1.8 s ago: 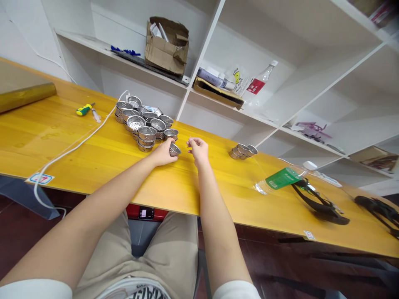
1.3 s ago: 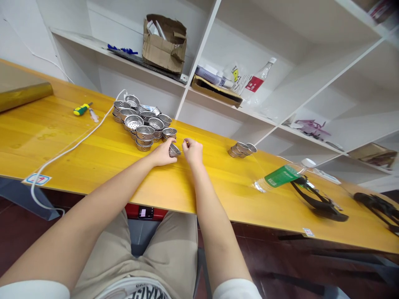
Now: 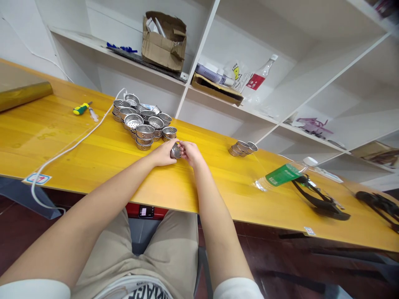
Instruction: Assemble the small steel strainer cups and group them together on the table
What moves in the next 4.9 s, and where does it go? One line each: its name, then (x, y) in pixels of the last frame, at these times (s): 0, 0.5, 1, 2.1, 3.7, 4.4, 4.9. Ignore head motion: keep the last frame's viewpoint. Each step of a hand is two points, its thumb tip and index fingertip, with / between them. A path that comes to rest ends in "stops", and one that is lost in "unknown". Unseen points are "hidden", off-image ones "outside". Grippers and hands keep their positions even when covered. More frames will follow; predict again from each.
small steel strainer cup: (176, 151) (177, 151) (177, 152) (178, 124) (170, 127) stops
small steel strainer cup: hidden hidden hidden hidden (202, 143) (191, 140) (179, 147)
stack of steel strainer cups: (239, 149) (239, 149) (239, 149) (239, 149) (198, 146) (187, 143) (184, 143)
left hand: (174, 160)/(182, 143) (179, 161)/(182, 143) (179, 161)/(182, 145) (177, 160)/(174, 159) (176, 154)/(177, 153) (177, 155)/(178, 149) (179, 159)/(178, 140)
right hand: (178, 141)/(180, 145) (179, 143)/(183, 147) (178, 144)/(181, 147) (180, 126)/(186, 128) (194, 147)/(200, 150) (182, 142)/(189, 147) (173, 150)/(180, 152)

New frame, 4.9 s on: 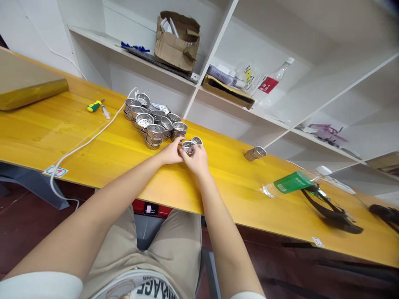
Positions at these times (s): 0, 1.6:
left hand: (186, 159)/(187, 141) (185, 160)/(182, 148)
right hand: (181, 150)/(188, 152) (152, 203)/(151, 194)

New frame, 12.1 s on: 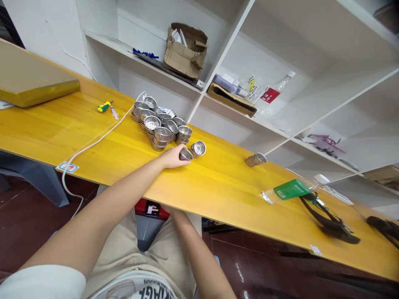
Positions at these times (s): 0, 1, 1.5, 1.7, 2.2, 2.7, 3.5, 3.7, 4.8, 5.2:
small steel strainer cup: (199, 148) (199, 148) (199, 148) (199, 148) (199, 148) (199, 148) (199, 148) (199, 148) (202, 148) (187, 143)
left hand: (189, 164)/(187, 151) (185, 159)/(190, 145) (185, 158)/(191, 145) (182, 157)/(187, 142) (184, 161)/(184, 148) (184, 161)/(186, 150) (185, 162)/(186, 148) (185, 162)/(186, 147) (182, 158)/(190, 149) (184, 153)/(186, 131)

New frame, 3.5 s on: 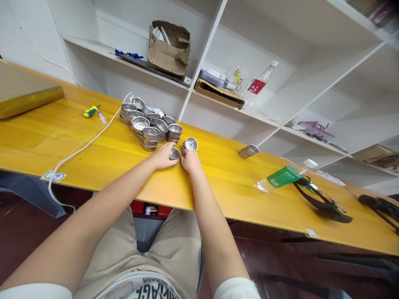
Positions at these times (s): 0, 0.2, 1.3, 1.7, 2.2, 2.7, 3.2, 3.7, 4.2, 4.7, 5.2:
small steel strainer cup: (191, 145) (191, 145) (193, 144) (175, 141) (177, 150) (175, 150) (175, 153) (176, 148) (174, 144) (175, 147) (175, 148)
left hand: (177, 160)/(177, 146) (177, 161)/(177, 145) (174, 157)/(181, 147) (175, 151)/(175, 129) (175, 153)/(185, 141) (174, 152)/(183, 140) (175, 154)/(183, 142) (176, 153)/(178, 137) (178, 151)/(175, 136) (176, 152)/(175, 142) (177, 154)/(177, 143)
right hand: (182, 156)/(181, 156) (182, 156)/(181, 157) (189, 145)/(187, 146) (173, 150)/(172, 151) (176, 148)/(181, 147) (176, 146)/(179, 150) (179, 140)/(181, 148) (188, 136)/(188, 146) (193, 142)/(188, 146) (181, 153)/(181, 157) (187, 151)/(189, 152)

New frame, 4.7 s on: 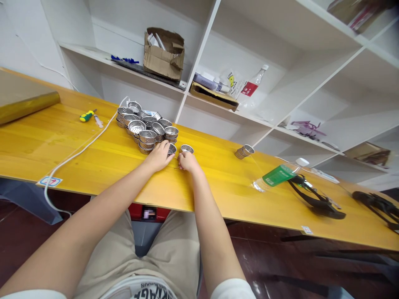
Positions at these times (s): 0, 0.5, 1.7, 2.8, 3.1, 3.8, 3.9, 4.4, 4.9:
stack of steel strainer cups: (186, 149) (186, 150) (176, 150) (172, 151) (173, 152) (173, 144) (173, 145) stops
left hand: (173, 155)/(172, 145) (173, 156)/(174, 145) (174, 157)/(180, 141) (173, 155)/(178, 140) (174, 153)/(179, 140) (176, 150)/(172, 133) (176, 151)/(172, 133) (174, 153)/(172, 139) (174, 152)/(172, 141)
right hand: (177, 155)/(178, 159) (184, 153)/(186, 153) (183, 146)/(184, 146) (174, 144)/(178, 158) (175, 142)/(182, 156) (200, 141)/(195, 146) (197, 142)/(192, 146) (183, 152)/(180, 155) (181, 157)/(181, 158)

